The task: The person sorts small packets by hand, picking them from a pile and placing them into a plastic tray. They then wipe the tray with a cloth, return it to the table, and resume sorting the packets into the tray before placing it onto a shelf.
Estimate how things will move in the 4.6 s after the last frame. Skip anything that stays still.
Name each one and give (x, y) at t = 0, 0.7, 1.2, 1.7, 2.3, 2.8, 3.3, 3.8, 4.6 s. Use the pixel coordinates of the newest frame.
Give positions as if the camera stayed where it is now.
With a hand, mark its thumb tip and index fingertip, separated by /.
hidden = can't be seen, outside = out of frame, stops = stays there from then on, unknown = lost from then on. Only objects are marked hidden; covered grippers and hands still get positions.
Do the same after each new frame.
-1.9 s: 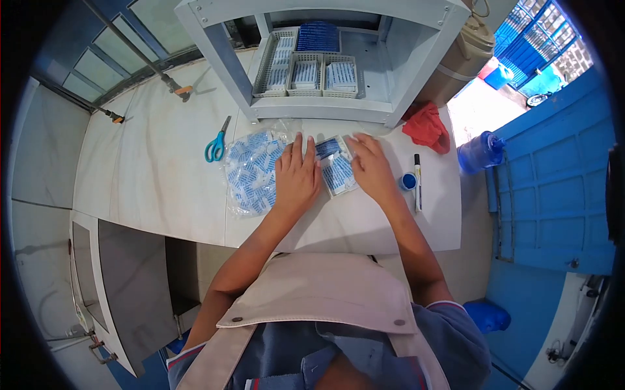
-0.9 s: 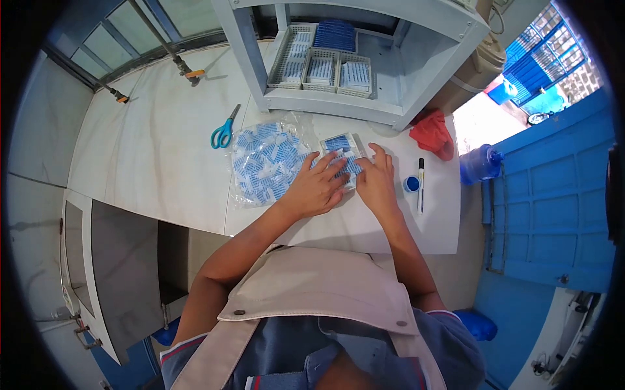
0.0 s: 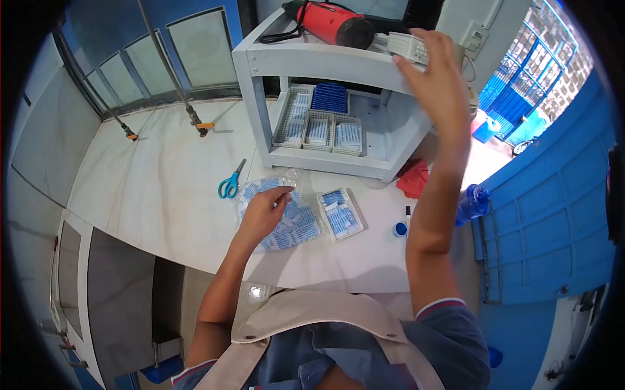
white perforated plastic tray: (412, 49) (417, 38) (434, 24) (292, 220) (381, 206) (441, 174) (457, 186) (467, 185) (457, 163)
red cloth: (413, 179) (413, 179) (413, 179) (413, 179) (429, 176) (471, 191) (468, 190) (459, 199) (440, 197)
left hand: (287, 197)/(291, 190) (296, 199)/(300, 192) (292, 197)/(294, 188) (277, 214)/(267, 199) (359, 179)/(393, 185) (442, 149)/(456, 163) (470, 167)/(473, 180) (478, 163)/(479, 157) (458, 145)/(460, 135)
right hand: (406, 53)/(415, 40) (451, 27)/(447, 34) (474, 49)/(467, 45) (310, 259)/(310, 250) (450, 170)/(449, 168) (480, 189)/(480, 183) (466, 197)/(470, 189) (460, 208)/(460, 201) (462, 189)/(460, 187)

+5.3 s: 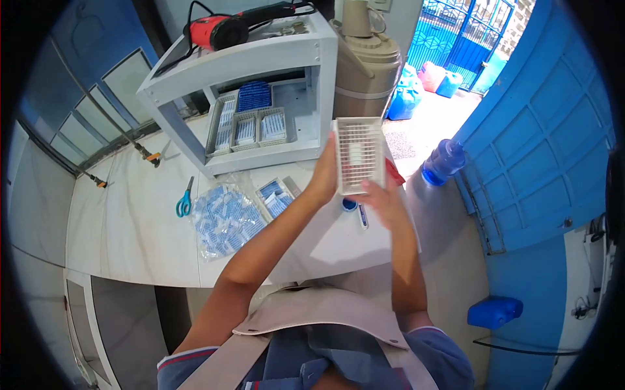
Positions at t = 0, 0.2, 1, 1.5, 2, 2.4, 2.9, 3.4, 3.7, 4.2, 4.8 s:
white perforated plastic tray: (358, 156) (515, 187) (259, 232) (250, 209) (259, 214) (255, 217) stops
small bunch of blue-and-white packets: hidden hidden hidden hidden hidden hidden hidden hidden (193, 209) (186, 208) (208, 203)
left hand: (330, 133)/(352, 133) (334, 151)/(347, 145) (196, 218)/(196, 200) (181, 221)/(185, 201) (196, 227)/(200, 220) (202, 221)/(199, 208) (215, 218)/(214, 203) (197, 213)/(198, 209) (181, 222)/(182, 221) (177, 214)/(176, 208) (200, 207)/(199, 204)
right hand: (363, 182)/(361, 161) (467, 203)/(482, 195) (279, 221)/(275, 217) (264, 217)/(272, 207) (270, 225)/(279, 215) (220, 216)/(214, 209) (224, 212)/(223, 214) (216, 207)/(212, 199) (217, 215)/(210, 209) (189, 202)/(193, 200) (209, 188)/(213, 186)

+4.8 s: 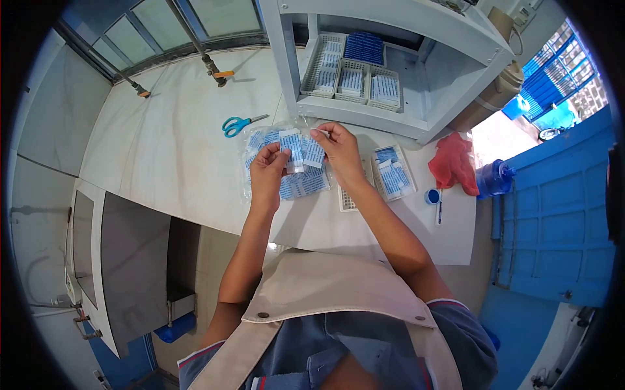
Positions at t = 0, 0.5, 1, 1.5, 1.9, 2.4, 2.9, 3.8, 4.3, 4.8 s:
small bunch of blue-and-white packets: (302, 150) (328, 166) (353, 171) (360, 179) (354, 185) (358, 190) (357, 191) (352, 189) stops
left hand: (289, 151)/(287, 146) (321, 163)/(321, 158) (347, 167)/(351, 162) (328, 171)/(327, 162) (299, 173)/(299, 166) (320, 186)/(324, 175) (350, 199)/(349, 177) (347, 192)/(346, 172) (337, 182)/(334, 163) (257, 164)/(254, 153)
right hand: (311, 134)/(314, 133) (327, 158)/(329, 147) (358, 163)/(364, 150) (360, 170)/(358, 164) (353, 176)/(353, 172) (359, 183)/(354, 175) (367, 180)/(360, 171) (408, 179)/(417, 158) (400, 188)/(399, 178) (407, 183)/(409, 167)

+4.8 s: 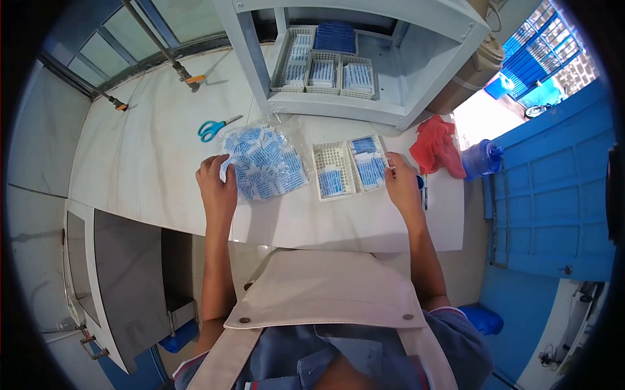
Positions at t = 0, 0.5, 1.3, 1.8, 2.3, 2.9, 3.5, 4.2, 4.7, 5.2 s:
white plastic tray filled with packets: (370, 163) (380, 82) (384, 78) (389, 84) stops
left hand: (231, 168)/(227, 156) (255, 164)/(253, 151) (265, 164)/(264, 152) (260, 164)/(257, 153) (251, 166)/(249, 156) (254, 169)/(252, 157) (254, 164)/(253, 153) (251, 161)/(249, 151) (250, 159)/(247, 151) (251, 168)/(250, 153)
right hand: (387, 171)/(388, 155) (402, 93)/(404, 79) (395, 77)/(398, 73) (396, 75)/(398, 79) (386, 79)/(385, 78) (356, 83)/(352, 82) (353, 72)/(356, 65) (321, 72)/(325, 64) (362, 58)/(360, 57) (268, 160)/(263, 160)

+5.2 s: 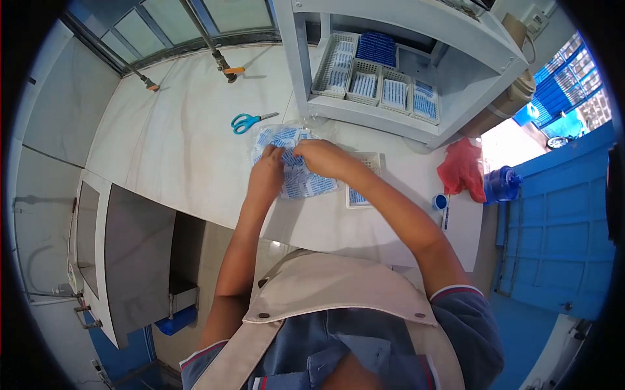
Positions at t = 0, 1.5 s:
small bunch of blue-and-white packets: (290, 156) (356, 185)
left hand: (284, 166)/(285, 151) (344, 185)/(353, 176)
right hand: (302, 161)/(297, 160) (363, 190)/(365, 173)

